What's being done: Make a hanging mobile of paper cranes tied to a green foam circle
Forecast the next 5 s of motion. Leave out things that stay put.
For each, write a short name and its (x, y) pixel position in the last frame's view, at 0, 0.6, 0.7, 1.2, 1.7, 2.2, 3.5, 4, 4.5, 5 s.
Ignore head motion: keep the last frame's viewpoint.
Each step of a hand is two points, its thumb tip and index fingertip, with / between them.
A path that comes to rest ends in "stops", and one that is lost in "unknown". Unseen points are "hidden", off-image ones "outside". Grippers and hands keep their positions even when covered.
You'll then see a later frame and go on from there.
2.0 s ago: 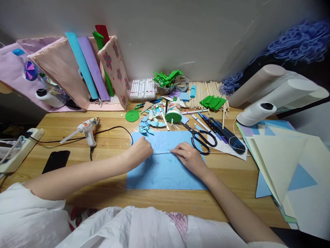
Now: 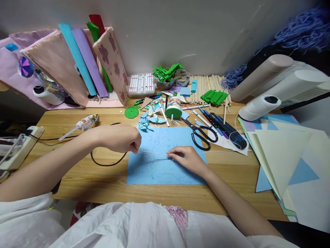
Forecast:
white thread: (154, 154) (159, 151) (163, 150) (171, 131) (169, 131) (172, 133) (160, 134) (157, 135) (159, 134) (151, 142)
left hand: (134, 150)/(134, 155) (144, 154)/(145, 146) (155, 151)/(156, 142) (165, 144)/(164, 144) (156, 145)/(155, 145) (162, 147)/(163, 145) (147, 124)/(149, 123) (150, 121)/(151, 125) (153, 119)/(153, 122) (137, 139)/(136, 139)
right hand: (170, 155)/(167, 156) (174, 148)/(171, 149) (174, 145)/(170, 147) (183, 123)/(178, 123) (190, 122)/(187, 121) (190, 121)/(187, 120) (179, 139)/(176, 139) (168, 143)/(164, 144) stops

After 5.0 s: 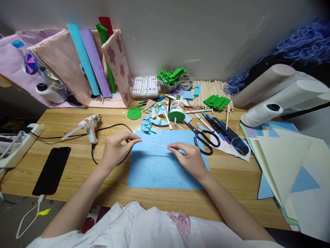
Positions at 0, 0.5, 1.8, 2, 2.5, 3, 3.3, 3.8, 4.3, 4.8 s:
white thread: (155, 144) (153, 148) (174, 151) (172, 152) (173, 140) (189, 136) (184, 134) (180, 135) (181, 138) (183, 137)
left hand: (141, 141)/(140, 141) (134, 148)/(136, 149) (175, 149)/(174, 151) (173, 146)/(173, 147) (171, 127)/(174, 130) (188, 111)/(190, 115) (187, 109)/(187, 113) (185, 115)/(182, 118) (196, 124)/(190, 106) (194, 120)/(188, 110)
right hand: (172, 149)/(167, 149) (172, 150)/(170, 151) (179, 151)/(178, 152) (176, 150)/(174, 150) (173, 148)/(173, 147) (181, 149)/(189, 133) (182, 144)/(179, 143) (182, 145)/(179, 148) stops

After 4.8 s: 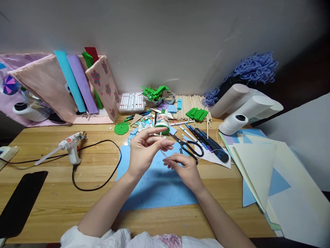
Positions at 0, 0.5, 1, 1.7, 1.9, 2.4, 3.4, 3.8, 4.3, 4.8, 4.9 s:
white thread: (163, 153) (153, 154) (156, 151) (165, 160) (162, 165) (164, 157) (165, 158) (157, 147) (160, 145) (167, 159) (168, 157)
left hand: (168, 138)/(164, 128) (149, 132)/(145, 128) (154, 133)/(149, 128) (166, 163)/(168, 162) (167, 160)/(168, 161) (165, 151)/(167, 152) (163, 147)/(164, 149) (150, 128)/(153, 134) (152, 129)/(155, 132) (168, 165)/(171, 147) (171, 163)/(179, 154)
right hand: (167, 160)/(164, 163) (162, 164)/(161, 156) (160, 162)/(157, 162) (169, 162)/(168, 165) (180, 155)/(178, 156) (176, 162)/(173, 162) (173, 161)/(170, 162) (172, 161)/(170, 155) (170, 159)/(164, 157) (171, 159)/(171, 161) (170, 159)/(170, 161)

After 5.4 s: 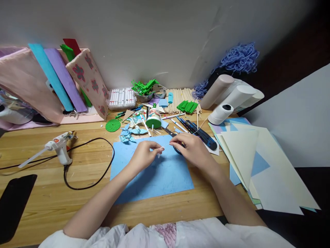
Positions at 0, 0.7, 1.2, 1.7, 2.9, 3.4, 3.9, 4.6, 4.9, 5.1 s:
white thread: (160, 153) (162, 148) (161, 149) (164, 146) (150, 136) (100, 135) (124, 133) (147, 132) (143, 129) (143, 130)
left hand: (164, 148)/(164, 153) (164, 144)/(167, 144) (163, 144)/(166, 144) (164, 144)/(167, 145) (149, 129)/(149, 132) unknown
right hand: (171, 144)/(170, 146) (166, 148)/(161, 144) (165, 147)/(165, 145) (165, 144)/(163, 141) (213, 111)/(217, 104) (225, 115)/(223, 107) (206, 116)/(204, 110) (149, 142)/(147, 142) (150, 141)/(149, 145) (148, 141)/(147, 141)

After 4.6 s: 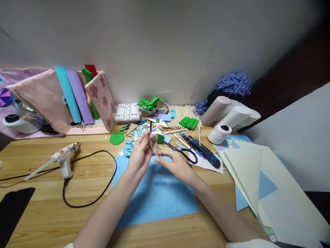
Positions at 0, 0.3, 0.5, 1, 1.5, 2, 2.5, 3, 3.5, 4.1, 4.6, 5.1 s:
white thread: (154, 147) (149, 145) (150, 146) (150, 146) (155, 154) (166, 165) (167, 165) (165, 160) (161, 154) (159, 152) (157, 144) (158, 142)
left hand: (147, 132)/(150, 133) (142, 132)/(145, 131) (142, 131)/(144, 131) (142, 131)/(144, 130) (143, 153)/(144, 152) (171, 169)/(178, 164) (171, 161)/(172, 163) (165, 154)/(170, 156) (161, 152)/(163, 151) (156, 145)/(158, 145) (149, 132)/(152, 127) (147, 130)/(150, 124)
right hand: (155, 158)/(153, 157) (156, 156)/(154, 161) (154, 157)/(152, 157) (155, 158)/(154, 166) (164, 154)/(164, 164) (171, 165)/(171, 172) (174, 156)/(174, 159) (168, 155)/(165, 156) (165, 155)/(160, 153) (163, 156)/(164, 154) (166, 152)/(167, 144) (167, 152)/(164, 157)

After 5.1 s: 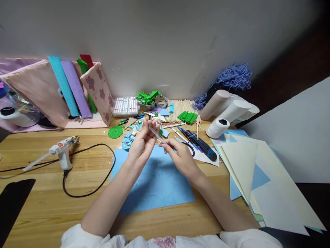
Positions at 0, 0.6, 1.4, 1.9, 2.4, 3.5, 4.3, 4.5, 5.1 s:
white thread: (156, 134) (162, 140) (173, 149) (172, 147) (174, 146) (150, 135) (158, 132) (162, 136) (160, 140)
left hand: (145, 123)/(147, 117) (152, 135)/(152, 131) (174, 149)/(176, 150) (174, 142)/(176, 145) (176, 138)/(179, 139) (143, 122)/(146, 123) (154, 126)/(155, 126) (162, 130)/(164, 130) (160, 131)/(162, 131)
right hand: (164, 144)/(161, 149) (173, 142)/(174, 151) (179, 144)/(178, 147) (178, 140)/(177, 141) (178, 139)/(175, 141) (226, 129)/(219, 119) (184, 130)/(179, 126) (164, 138)/(164, 134) (161, 142)/(158, 144)

